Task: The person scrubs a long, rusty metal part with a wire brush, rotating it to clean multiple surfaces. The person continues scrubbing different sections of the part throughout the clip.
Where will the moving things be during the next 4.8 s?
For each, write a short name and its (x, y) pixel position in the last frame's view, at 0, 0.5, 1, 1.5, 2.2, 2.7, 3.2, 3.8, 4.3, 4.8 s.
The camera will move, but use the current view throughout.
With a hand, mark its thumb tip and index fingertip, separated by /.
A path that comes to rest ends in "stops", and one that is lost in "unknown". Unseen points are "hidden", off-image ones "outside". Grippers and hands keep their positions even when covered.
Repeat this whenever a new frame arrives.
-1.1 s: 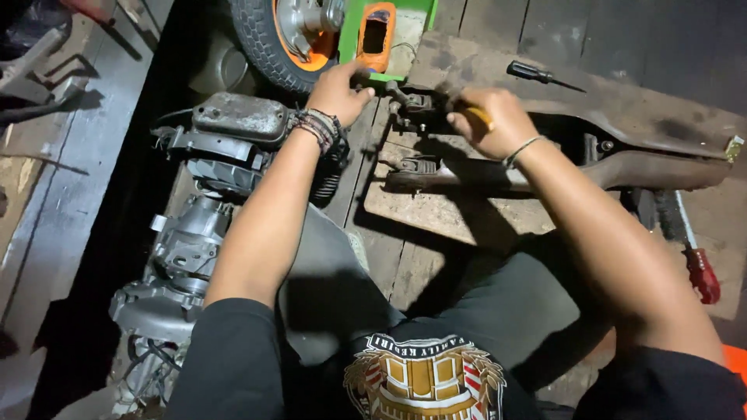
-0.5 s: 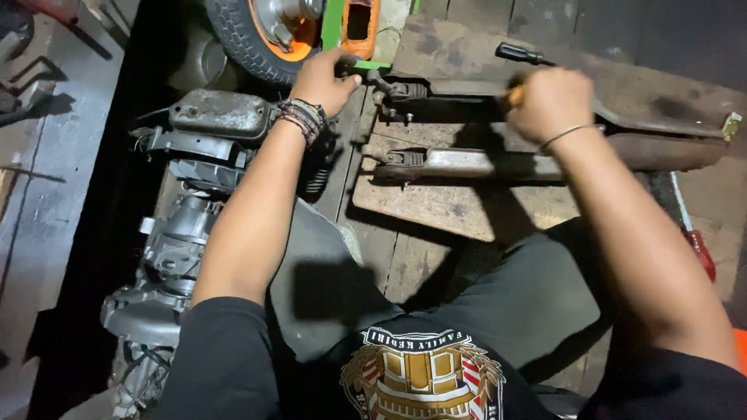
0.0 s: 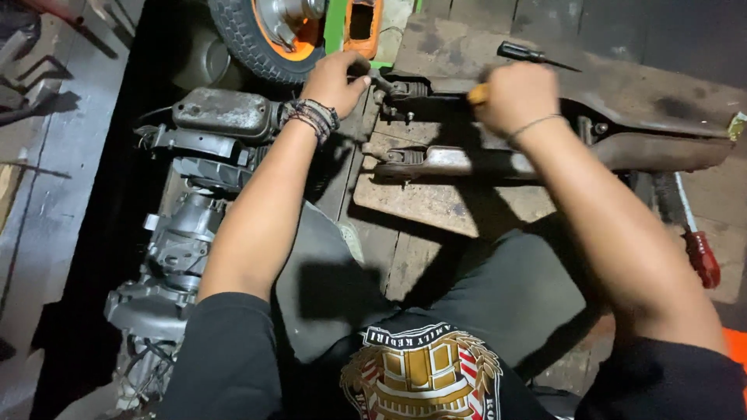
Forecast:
brush with yellow handle: (479, 93) (425, 60) (394, 124) (416, 102) (470, 69) (436, 85) (409, 76) (405, 80) (367, 30) (398, 58)
left hand: (367, 77)/(368, 69) (350, 75)/(346, 64) (351, 70)/(347, 55) (354, 72)/(349, 55) (347, 72)/(337, 49) (399, 92)/(411, 75) (391, 84)/(398, 82) (407, 89)/(404, 83) (388, 55)/(383, 55) (404, 81)/(402, 76)
right hand: (480, 105)/(497, 99) (405, 66)/(406, 65) (390, 132)/(394, 122) (400, 107)/(401, 91) (445, 66)/(448, 72) (399, 85)/(412, 54) (497, 68)/(523, 11) (516, 79)/(538, 24) (516, 86)/(534, 36) (522, 85)/(536, 40)

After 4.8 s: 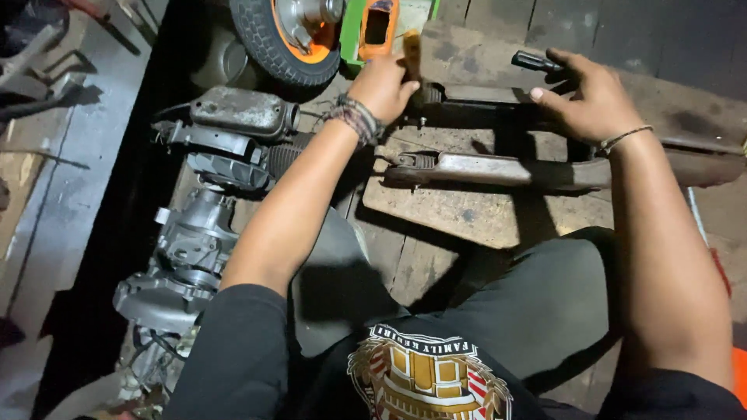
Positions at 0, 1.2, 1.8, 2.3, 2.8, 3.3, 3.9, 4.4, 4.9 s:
brush with yellow handle: (413, 64) (396, 54) (440, 45) (492, 77) (511, 143) (484, 132) (455, 93) (441, 112) (432, 113)
left hand: (418, 86)/(416, 82) (411, 80)/(401, 79) (448, 60)/(432, 73) (505, 105)/(490, 105) (418, 104)/(411, 90) (397, 128)/(392, 125) (367, 119)/(366, 104) (369, 131)/(362, 129) (365, 133)/(363, 132)
right hand: (536, 94)/(552, 51) (532, 107)/(544, 73) (564, 110)/(579, 85) (501, 132)/(517, 87) (464, 169)/(482, 163) (442, 156)/(465, 149) (419, 117)/(439, 115) (434, 140)/(447, 126) (401, 151)/(419, 140)

